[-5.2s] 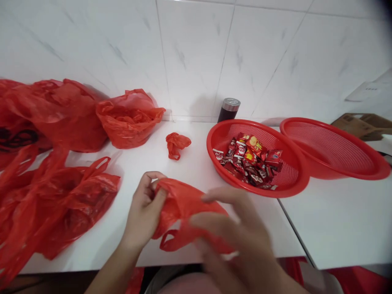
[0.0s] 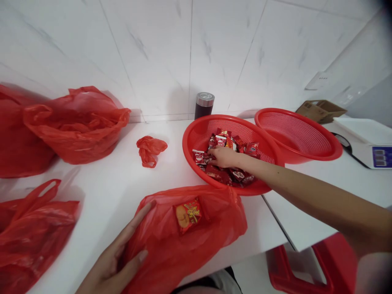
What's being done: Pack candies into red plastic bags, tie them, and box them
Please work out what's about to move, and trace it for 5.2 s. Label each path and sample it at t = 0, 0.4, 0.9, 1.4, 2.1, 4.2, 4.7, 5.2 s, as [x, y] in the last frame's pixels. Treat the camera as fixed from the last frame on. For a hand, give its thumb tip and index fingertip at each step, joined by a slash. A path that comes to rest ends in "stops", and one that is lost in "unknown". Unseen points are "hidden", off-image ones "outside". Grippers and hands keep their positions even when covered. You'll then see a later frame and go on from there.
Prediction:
red plastic bag: [183, 234] [182, 238] [184, 238] [185, 237] [182, 237] hidden [170, 260] hidden
bunch of red and white wrapped candies: [201, 157] [201, 157] [202, 152] [198, 173] [170, 224] [170, 224] hidden hidden
bunch of dark wrapped candies: hidden hidden hidden hidden [209, 153] [172, 228] hidden hidden
left hand: [143, 245]/[143, 208] [142, 242]/[141, 207] [146, 244]/[142, 207] [147, 237]/[144, 202] [143, 242]/[140, 205] unknown
right hand: [209, 161]/[208, 155] [212, 144]/[213, 144] [199, 160]/[198, 151] [184, 183]/[186, 169] [209, 154]/[204, 147] [215, 197]/[210, 180] [279, 154]/[260, 132] unknown

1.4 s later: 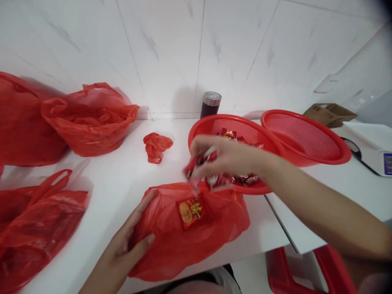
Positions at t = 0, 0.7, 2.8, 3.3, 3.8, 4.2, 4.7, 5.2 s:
red plastic bag: [189, 230] [186, 229] hidden [182, 242] hidden [133, 227] [132, 228] [144, 223]
bunch of red and white wrapped candies: [203, 170] [174, 218] [174, 218] hidden hidden hidden hidden hidden
bunch of dark wrapped candies: hidden [214, 152] [179, 219] hidden hidden hidden hidden hidden
right hand: [192, 177]/[193, 164] [213, 153]/[209, 146] [221, 192]/[215, 176] [289, 149]/[271, 126] unknown

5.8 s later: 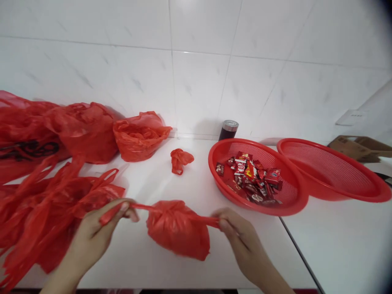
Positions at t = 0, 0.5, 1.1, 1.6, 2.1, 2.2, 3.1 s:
red plastic bag: [179, 229] [191, 242] [188, 236] [190, 230] [181, 232] [181, 235] hidden
left hand: [132, 209]/[138, 219] [170, 211]/[178, 210] [169, 202]/[171, 208] [173, 198]/[175, 201] [144, 210]/[145, 217] [142, 208]/[140, 200] [108, 204]/[92, 188]
right hand: [223, 223]/[213, 229] [204, 235]/[208, 212] [215, 230]/[203, 216] [216, 225]/[204, 210] [212, 223]/[202, 206] [211, 224]/[202, 204] [209, 221]/[206, 214]

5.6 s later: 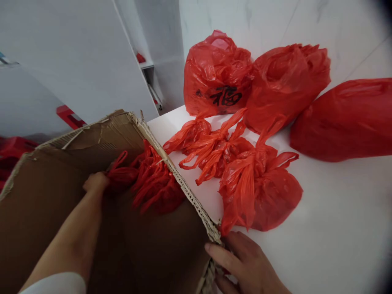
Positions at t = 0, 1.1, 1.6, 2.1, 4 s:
tied red candy bag: [121, 176] [131, 176] [131, 176] hidden hidden
tied red candy bag: [190, 136] [166, 93] [145, 145] [129, 187] hidden
left hand: [117, 171]/[113, 169] [150, 95]/[151, 97] unknown

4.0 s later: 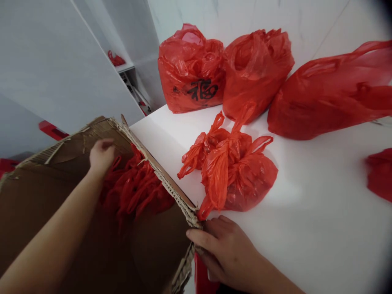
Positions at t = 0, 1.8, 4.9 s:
left hand: [127, 144]/[122, 140] [134, 150]/[129, 149] unknown

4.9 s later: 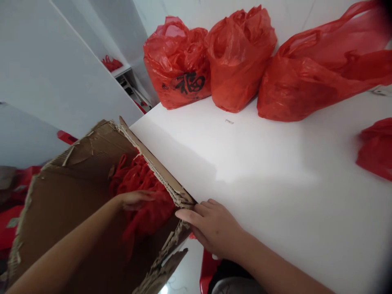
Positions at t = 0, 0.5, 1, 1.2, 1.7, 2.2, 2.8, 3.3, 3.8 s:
crumpled red plastic bag: [375, 149] [375, 149] outside outside hidden hidden hidden hidden hidden
right hand: [192, 224]/[177, 215] [188, 225]/[173, 215] outside outside unknown

